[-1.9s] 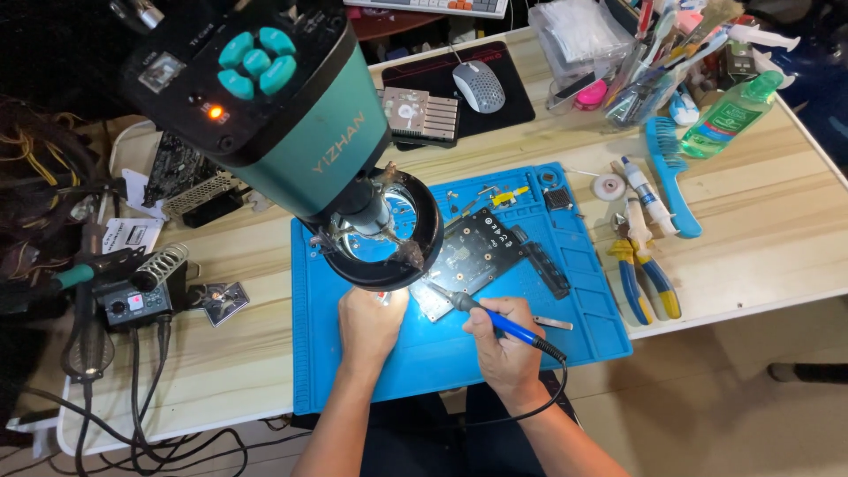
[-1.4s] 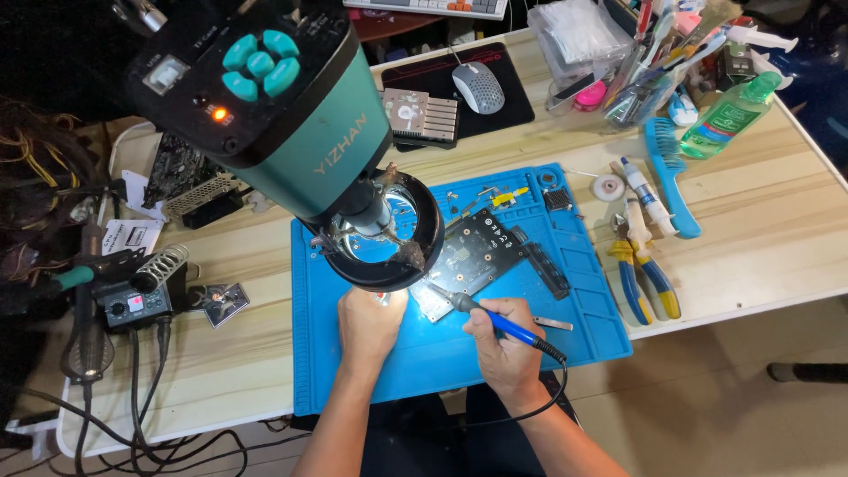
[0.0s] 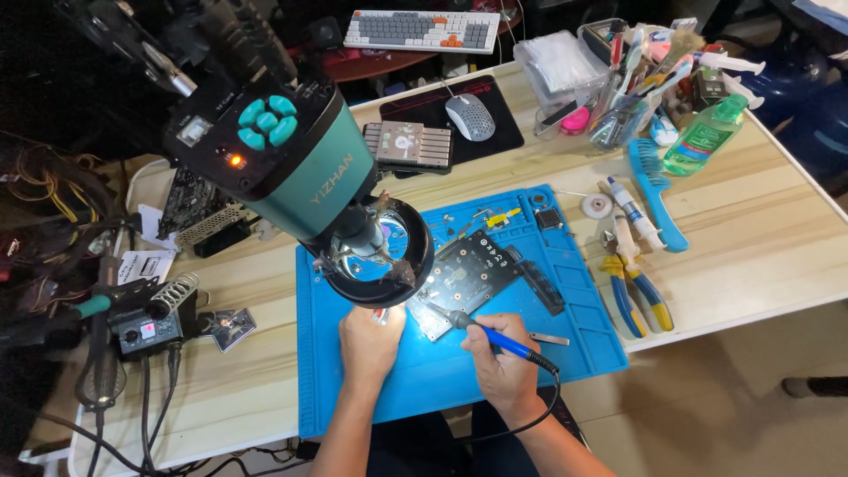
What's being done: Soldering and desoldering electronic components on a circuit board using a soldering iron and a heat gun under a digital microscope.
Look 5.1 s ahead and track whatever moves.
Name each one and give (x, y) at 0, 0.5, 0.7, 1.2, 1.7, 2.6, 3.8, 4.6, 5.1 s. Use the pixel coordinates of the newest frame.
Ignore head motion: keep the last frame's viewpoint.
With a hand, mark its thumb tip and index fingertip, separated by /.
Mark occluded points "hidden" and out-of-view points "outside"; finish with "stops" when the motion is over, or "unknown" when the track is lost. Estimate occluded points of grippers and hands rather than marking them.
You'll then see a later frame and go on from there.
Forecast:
solder wire spool with red label: (380, 315) (379, 315) (379, 315) (380, 316) (380, 317) (366, 317) (326, 313) stops
left hand: (397, 305)/(391, 320) (396, 303)/(391, 322) (397, 304)/(392, 320) (396, 306)/(392, 318) (396, 306)/(389, 326) (379, 306)/(374, 325) outside (59, 409)/(39, 400) (90, 393)/(70, 395)
right hand: (474, 330)/(478, 321) (473, 330)/(478, 322) (473, 329)/(479, 321) (473, 330)/(478, 321) (472, 330)/(478, 320) (481, 330)/(485, 320) (469, 337)/(485, 320) (470, 337)/(480, 326) (487, 332)/(497, 319)

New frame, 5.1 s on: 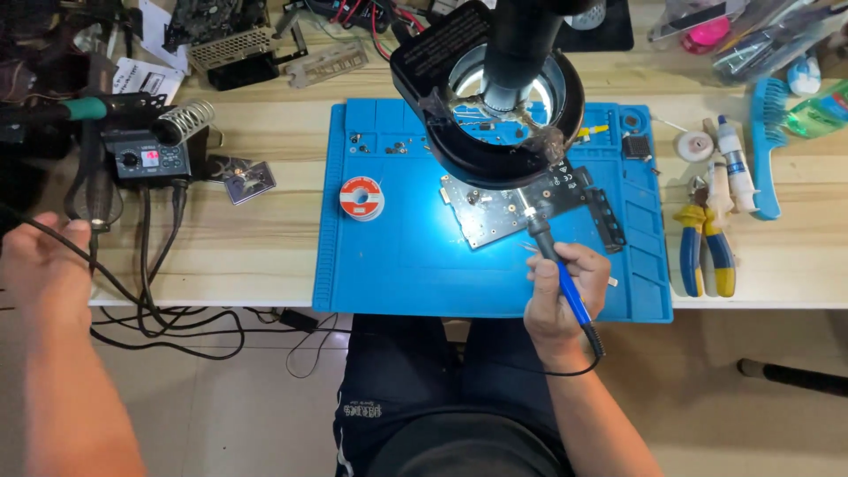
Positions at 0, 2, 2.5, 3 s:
blue-handled soldering iron: (551, 256) (321, 461) outside (542, 330)
black heat gun handpiece: (93, 162) (343, 361) (339, 390) outside
left hand: (77, 220)/(54, 216) outside/(295, 455) unknown
right hand: (547, 261)/(560, 250) outside outside (525, 356)/(524, 345)

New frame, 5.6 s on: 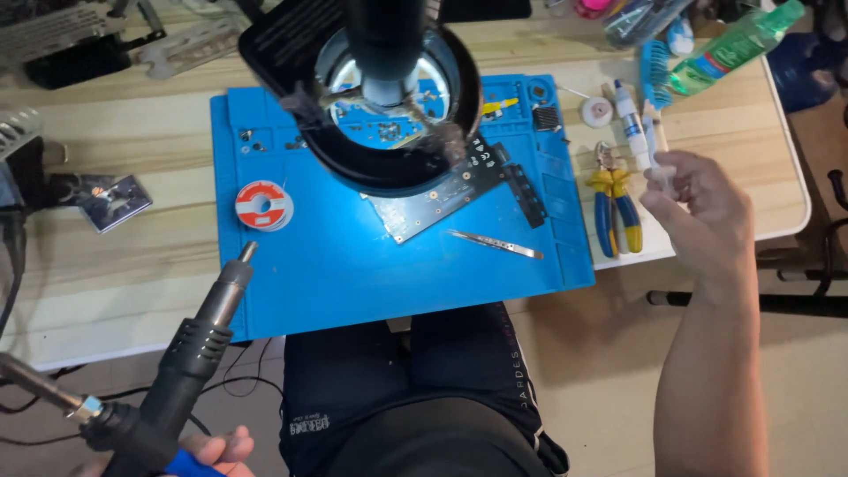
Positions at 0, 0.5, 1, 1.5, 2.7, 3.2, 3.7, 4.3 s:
blue-handled soldering iron: (132, 437) (151, 429) (158, 427) stops
black heat gun handpiece: (179, 378) (194, 378) (196, 376) (201, 374) stops
clear flux syringe: (659, 148) (450, 236) (435, 234) (434, 232) (437, 232) (439, 230) (443, 228) (455, 221)
left hand: (181, 472)/(215, 442) (115, 441)/(225, 432) (126, 435)/(228, 431) (125, 437)/(230, 428) (135, 431)/(234, 428) (129, 436)/(235, 428) stops
right hand: (646, 190)/(655, 163) (483, 282)/(471, 241) (465, 277)/(450, 239) (455, 275)/(449, 243) (463, 274)/(452, 242) (468, 272)/(454, 240) (477, 264)/(460, 233) (500, 244)/(473, 222)

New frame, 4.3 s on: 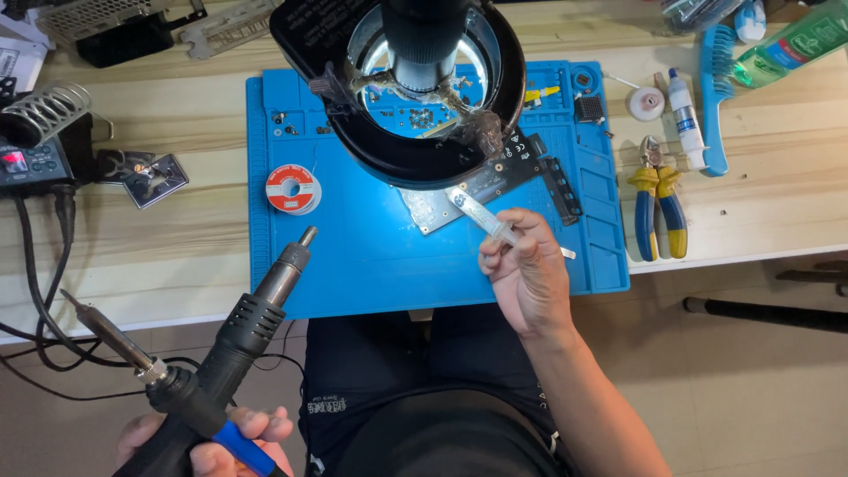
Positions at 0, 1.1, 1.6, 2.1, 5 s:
clear flux syringe: (485, 219) (496, 210) (501, 206) (497, 206) (696, 177)
right hand: (531, 243)/(503, 219) (554, 221)/(520, 207) (565, 214)/(527, 203) (556, 220)/(523, 205) (677, 190)/(696, 161)

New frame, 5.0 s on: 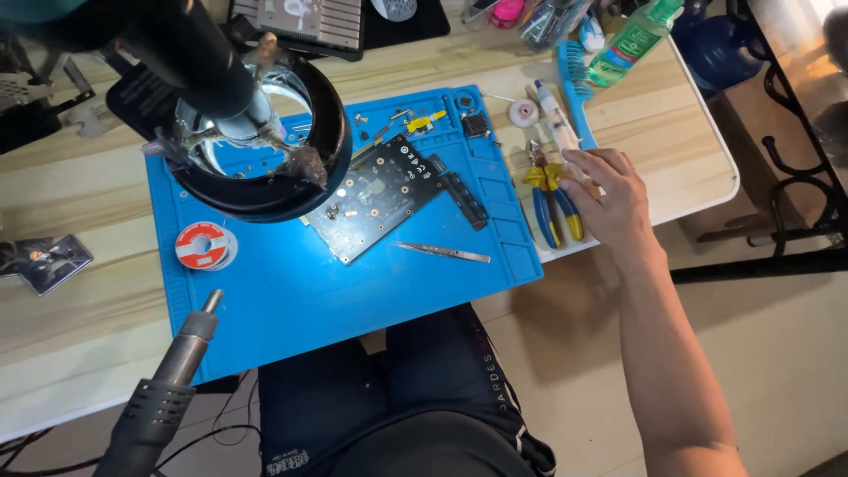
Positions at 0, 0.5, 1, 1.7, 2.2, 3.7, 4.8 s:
blue-handled soldering iron: hidden (204, 438) (330, 383) (450, 223) (461, 210) (467, 283) (467, 283)
black heat gun handpiece: hidden (210, 422) (232, 430) (178, 422) (176, 419) (529, 329) (514, 324)
clear flux syringe: (572, 166) (553, 148) stops
metal tweezers: (444, 252) (444, 252) (444, 252) (419, 248) (438, 214) (461, 235) (461, 235)
right hand: (561, 179)/(568, 153) outside/(301, 458) (350, 457)/(332, 427) (429, 255)/(431, 234) (441, 242)/(446, 222) (540, 352)/(513, 306) (521, 352)/(498, 306)

